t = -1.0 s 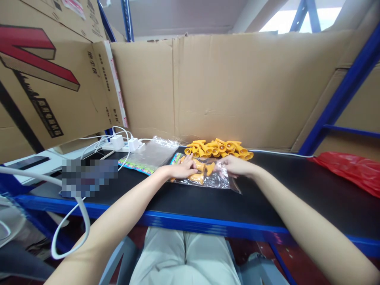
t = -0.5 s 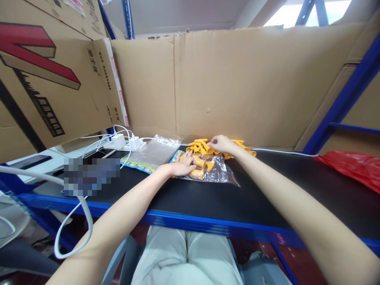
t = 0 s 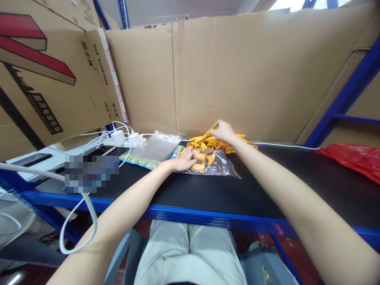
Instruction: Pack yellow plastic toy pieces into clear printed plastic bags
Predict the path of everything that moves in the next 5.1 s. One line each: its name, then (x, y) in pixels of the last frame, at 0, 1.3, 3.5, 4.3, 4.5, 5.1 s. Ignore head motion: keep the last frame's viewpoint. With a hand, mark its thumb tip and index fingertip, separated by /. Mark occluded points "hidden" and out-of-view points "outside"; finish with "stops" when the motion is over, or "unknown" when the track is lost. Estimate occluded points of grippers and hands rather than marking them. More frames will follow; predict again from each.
yellow plastic toy horn: (210, 132) (203, 158) (201, 156) stops
left hand: (198, 161)/(196, 162) (197, 161)/(196, 159) (192, 147)/(191, 147) (193, 154)/(194, 151) stops
right hand: (210, 132)/(213, 128) (217, 162)/(212, 159) (217, 163)/(216, 160) (212, 160)/(210, 157) (214, 163)/(213, 160) (217, 140)/(215, 134)

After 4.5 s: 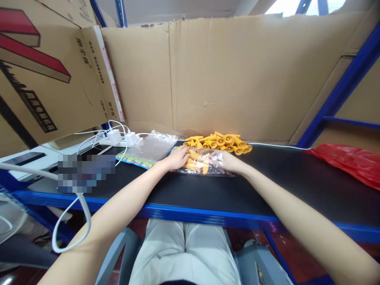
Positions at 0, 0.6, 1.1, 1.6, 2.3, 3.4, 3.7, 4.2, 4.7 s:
yellow plastic toy horn: hidden (215, 138) (218, 136) (217, 128) (226, 143) (205, 157) (199, 158) (200, 156) (196, 156)
left hand: (189, 154)/(191, 151) (189, 154)/(191, 153) (189, 154)/(191, 152) (189, 154)/(191, 152) (189, 154)/(191, 153) (191, 149)/(190, 147) (192, 148)/(192, 145) (198, 151)/(198, 154) (189, 146)/(192, 142)
right hand: (210, 162)/(209, 160) (213, 140)/(211, 134) (211, 147)/(209, 143) (214, 130)/(216, 125) (224, 147)/(223, 144) (210, 164)/(203, 158) (205, 163)/(201, 159) (204, 163)/(203, 161) (207, 158)/(202, 156)

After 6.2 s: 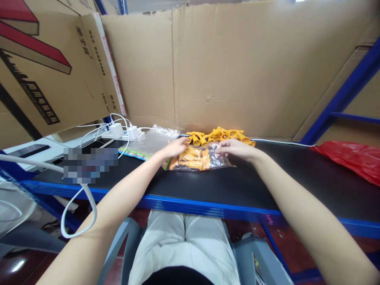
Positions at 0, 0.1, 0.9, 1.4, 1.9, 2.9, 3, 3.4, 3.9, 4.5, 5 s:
clear printed plastic bag: (197, 158) (197, 160) (201, 166) (211, 168) (206, 165) (202, 168) (202, 169) (202, 168) (202, 167) (201, 166) (204, 168)
left hand: (184, 148)/(191, 142) (183, 144)/(189, 142) (191, 153)/(190, 156) (198, 154)/(194, 153) (194, 142)/(195, 144) (191, 147)/(190, 147) (191, 149)/(190, 147) (188, 149)/(191, 144) (183, 150)/(188, 150) (182, 149)/(186, 153) (186, 145)/(191, 150)
right hand: (216, 153)/(218, 155) (218, 150)/(221, 152) (225, 154)/(226, 161) (234, 141)/(228, 142) (220, 137)/(218, 136) (214, 150)/(211, 149) (214, 151)/(211, 150) (217, 152)/(211, 147) (219, 154)/(218, 152) (215, 148)/(222, 155) (207, 147)/(207, 149)

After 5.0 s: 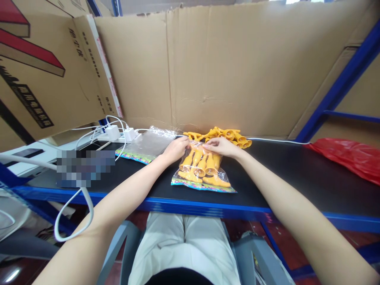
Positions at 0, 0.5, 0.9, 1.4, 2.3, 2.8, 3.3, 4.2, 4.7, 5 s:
clear printed plastic bag: (201, 168) (201, 172) (232, 133) (263, 140) (304, 150) stops
clear printed plastic bag: (146, 146) (146, 146) (146, 146) (146, 146) (146, 146) (146, 146) (146, 146) (147, 145) (148, 144) (148, 136)
left hand: (184, 146)/(188, 150) (190, 145)/(194, 148) (176, 143)/(182, 146) (180, 146)/(184, 148) (184, 149)/(188, 149) (185, 151)/(189, 151) (173, 145)/(173, 141) (166, 147)/(164, 147) (162, 143)/(165, 138) (160, 132)/(163, 121)
right hand: (204, 148)/(205, 149) (203, 155)/(200, 153) (243, 127)/(241, 125) unknown

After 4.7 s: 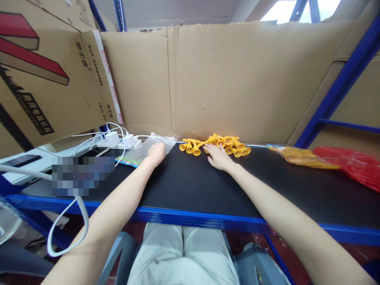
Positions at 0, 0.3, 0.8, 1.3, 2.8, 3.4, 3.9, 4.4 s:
clear printed plastic bag: (147, 151) (148, 143) (177, 149) (177, 150) (172, 152) (169, 154) (165, 155) (170, 156)
yellow plastic toy horn: hidden hidden hidden (208, 152) (211, 161) (207, 160) (204, 163) (201, 159)
left hand: (161, 150)/(164, 145) (160, 139)/(162, 128) (183, 159)/(192, 155) (176, 163)/(187, 164) (172, 161)/(175, 165) (175, 157)/(175, 160) (189, 160)/(182, 164) (192, 157)/(189, 162)
right hand: (209, 157)/(204, 148) (209, 157)/(203, 148) (198, 158)/(193, 150) (207, 153)/(208, 151) (221, 166)/(220, 164) (216, 166)/(217, 164) (213, 169)/(212, 167) (206, 165)/(205, 161)

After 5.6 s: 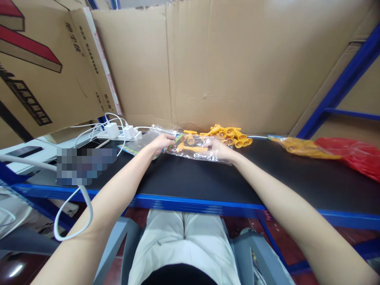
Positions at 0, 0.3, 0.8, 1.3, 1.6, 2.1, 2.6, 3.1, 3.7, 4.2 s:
clear printed plastic bag: (191, 148) (196, 150) (199, 150) (201, 153) (201, 154) (201, 154) (193, 151) (189, 151) stops
yellow plastic toy horn: (191, 148) (191, 151) (189, 153) (188, 157) (191, 160) (190, 159) (183, 156) stops
left hand: (175, 145)/(179, 140) (180, 149)/(182, 144) (179, 149)/(181, 144) (178, 145)/(183, 138) (184, 150)/(194, 141) (193, 148)/(193, 142) (187, 149)/(186, 142) (183, 149)/(183, 143) stops
right hand: (199, 155)/(199, 154) (201, 158)/(199, 152) (202, 160)/(197, 153) (204, 161)/(195, 156) (202, 162)/(194, 158) (201, 160)/(196, 159) (222, 137)/(217, 135) (215, 146)/(206, 142) (215, 142)/(210, 140) (217, 140)/(216, 139)

